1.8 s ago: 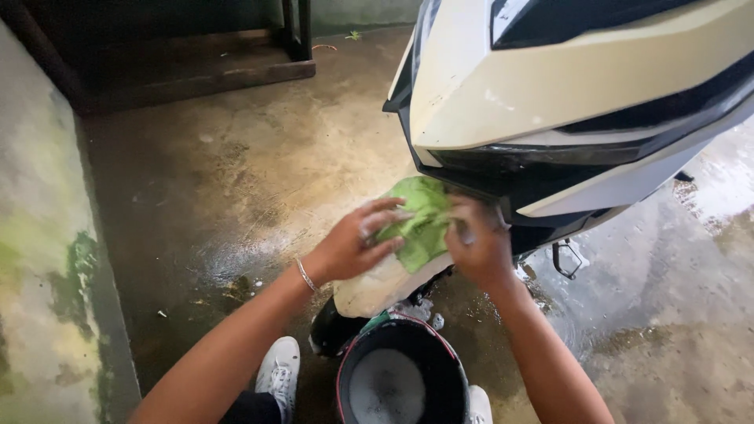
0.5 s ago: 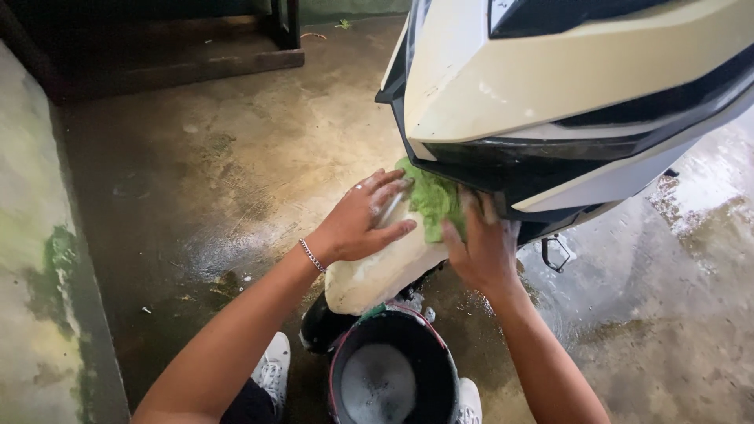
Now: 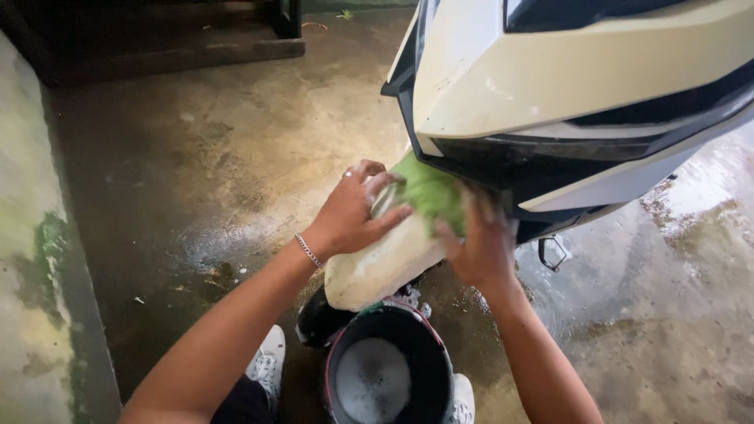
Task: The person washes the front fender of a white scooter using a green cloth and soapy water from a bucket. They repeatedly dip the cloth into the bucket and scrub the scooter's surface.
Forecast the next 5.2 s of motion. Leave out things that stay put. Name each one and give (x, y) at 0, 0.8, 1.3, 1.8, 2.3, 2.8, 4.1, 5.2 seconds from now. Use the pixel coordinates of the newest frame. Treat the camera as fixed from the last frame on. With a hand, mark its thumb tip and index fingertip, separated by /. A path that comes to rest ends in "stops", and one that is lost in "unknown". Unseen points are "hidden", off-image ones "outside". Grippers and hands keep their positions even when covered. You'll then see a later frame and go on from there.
green cloth: (428, 193) (416, 223) (382, 248) (357, 262) (367, 240) (391, 224) (397, 201) (373, 217)
left hand: (407, 214)/(400, 184) (407, 235)/(389, 223) (372, 255)/(370, 222) (351, 280)/(352, 223) (361, 238)/(357, 215) (381, 225)/(383, 192) (390, 217)/(398, 197) (369, 207)/(370, 187)
right hand: (438, 225)/(455, 187) (420, 259)/(429, 251) (395, 267)/(393, 247) (382, 285)/(382, 270) (381, 272)/(368, 239) (404, 253)/(399, 232) (406, 252)/(415, 235) (373, 278)/(392, 241)

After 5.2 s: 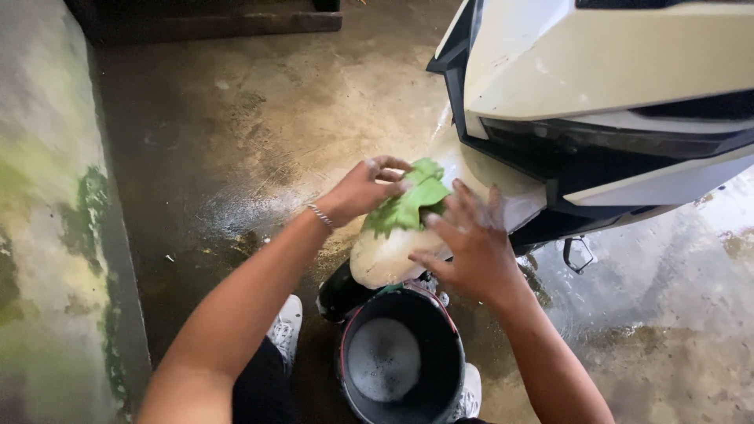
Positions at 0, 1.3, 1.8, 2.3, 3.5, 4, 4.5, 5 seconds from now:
green cloth: (410, 198) (380, 234) (428, 192) (376, 242) (394, 220) (422, 180) (423, 180) (395, 224)
left hand: (408, 187)/(409, 167) (380, 226)/(393, 218) (422, 182)/(416, 195) (371, 233)/(372, 230) (398, 207)/(399, 216) (426, 162)/(420, 183) (418, 164)/(417, 184) (389, 209)/(391, 234)
right hand: (406, 258)/(428, 224) (386, 284)/(400, 268) (425, 245)/(448, 211) (387, 290)/(397, 272) (408, 266)/(416, 252) (415, 250)/(437, 205) (414, 251)/(438, 204) (408, 269)/(416, 247)

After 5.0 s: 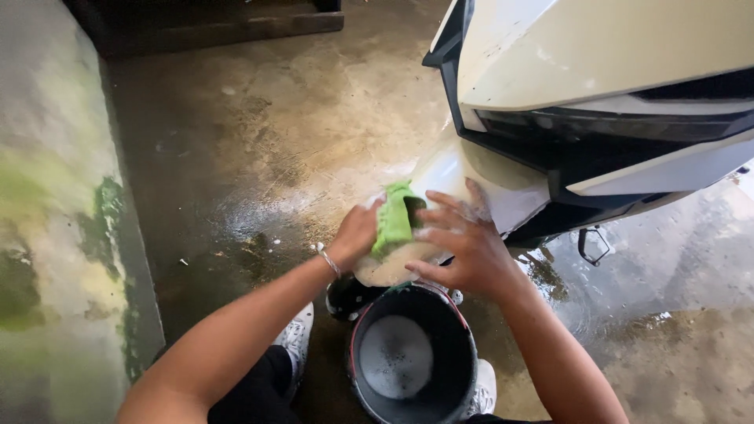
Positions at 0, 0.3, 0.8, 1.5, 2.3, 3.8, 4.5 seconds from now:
green cloth: (394, 218) (396, 235) (447, 209) (453, 191) (447, 170) (458, 168) (439, 185)
left hand: (386, 203)/(390, 228) (392, 222)/(382, 218) (457, 227)/(451, 175) (428, 233)/(446, 174) (426, 190)/(421, 176) (423, 187)/(422, 162) (422, 215)/(439, 187)
right hand: (405, 263)/(413, 240) (408, 253)/(432, 257) (443, 244)/(472, 245) (485, 202)/(474, 190) (459, 208)/(452, 202) (482, 203)/(462, 184) (458, 219)/(448, 203)

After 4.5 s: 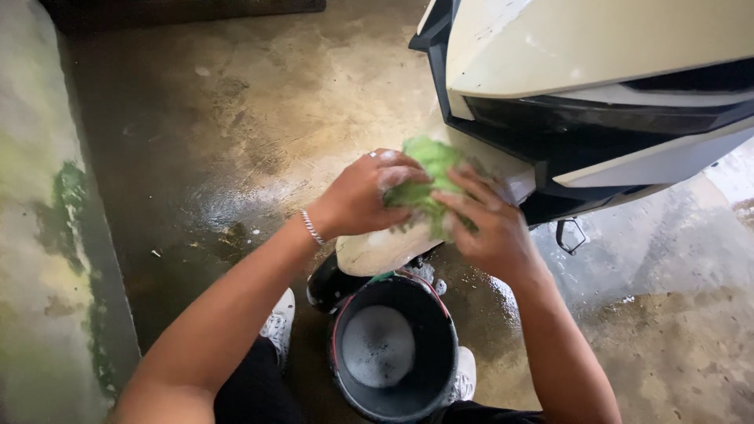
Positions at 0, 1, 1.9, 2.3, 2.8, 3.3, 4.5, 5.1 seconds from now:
green cloth: (429, 179) (426, 201) (433, 185) (405, 211) (463, 167) (480, 181) (497, 186) (429, 209)
left hand: (412, 209)/(428, 180) (416, 222)/(411, 195) (414, 198)/(413, 173) (404, 184)/(388, 187) (422, 226)/(429, 154) (424, 208)/(431, 153) (423, 207)/(424, 154) (421, 201)/(427, 149)
right hand: (447, 214)/(437, 197) (450, 216)/(451, 212) (458, 197)/(435, 171) (393, 237)/(402, 210) (479, 180)/(496, 149) (493, 200)/(502, 174) (494, 199)/(517, 172) (395, 238)/(407, 207)

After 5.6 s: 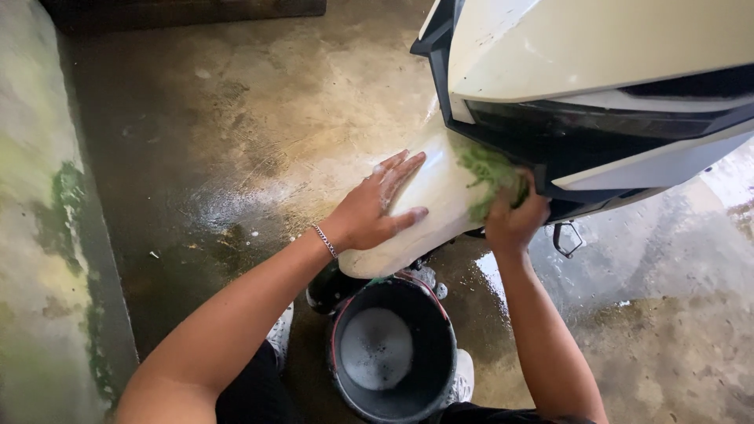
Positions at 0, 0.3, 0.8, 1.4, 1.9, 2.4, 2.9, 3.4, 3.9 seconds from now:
green cloth: (491, 179) (462, 176) (439, 199) (433, 182) (444, 170) (440, 166) (439, 163) (453, 164) (455, 159)
left hand: (423, 214)/(423, 154) (422, 209)/(428, 154) (414, 208)/(429, 191) (413, 215)/(411, 188) (429, 210)/(436, 165) (426, 206)/(436, 161) (422, 208)/(430, 166) (422, 201)/(428, 161) (423, 202)/(431, 154)
right hand: (501, 193)/(510, 169) (469, 194)/(465, 165) (450, 211)/(445, 203) (429, 214)/(444, 199) (451, 200)/(464, 157) (450, 197)/(452, 158) (446, 190)/(435, 174) (440, 196)/(423, 184) (467, 190)/(459, 162)

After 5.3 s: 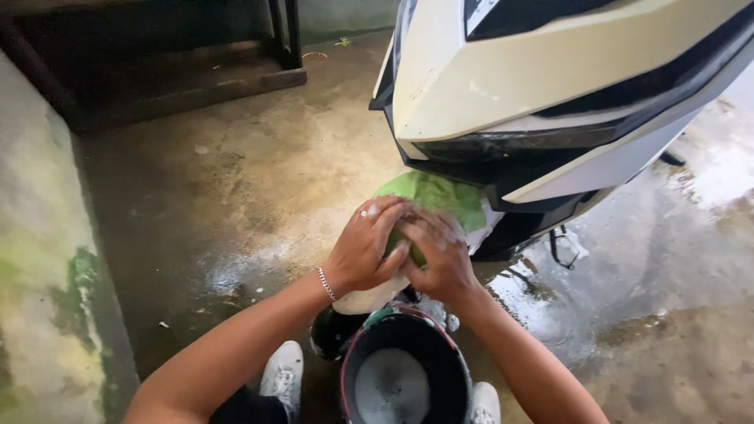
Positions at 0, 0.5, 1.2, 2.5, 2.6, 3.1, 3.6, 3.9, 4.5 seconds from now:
green cloth: (431, 203) (413, 204) (400, 237) (405, 225) (397, 228) (398, 234) (403, 232) (408, 216) (404, 212)
left hand: (408, 245)/(408, 203) (411, 240)/(409, 198) (396, 272)/(383, 217) (388, 263)/(387, 220) (388, 264)/(391, 221) (393, 266)/(393, 223) (394, 269)/(392, 220) stops
right hand: (395, 246)/(392, 221) (419, 229)/(423, 186) (401, 258)/(398, 212) (406, 240)/(392, 218) (406, 246)/(393, 222) (408, 244)/(397, 228) (388, 262)/(385, 251) (436, 224)/(415, 222) (424, 232)/(414, 216)

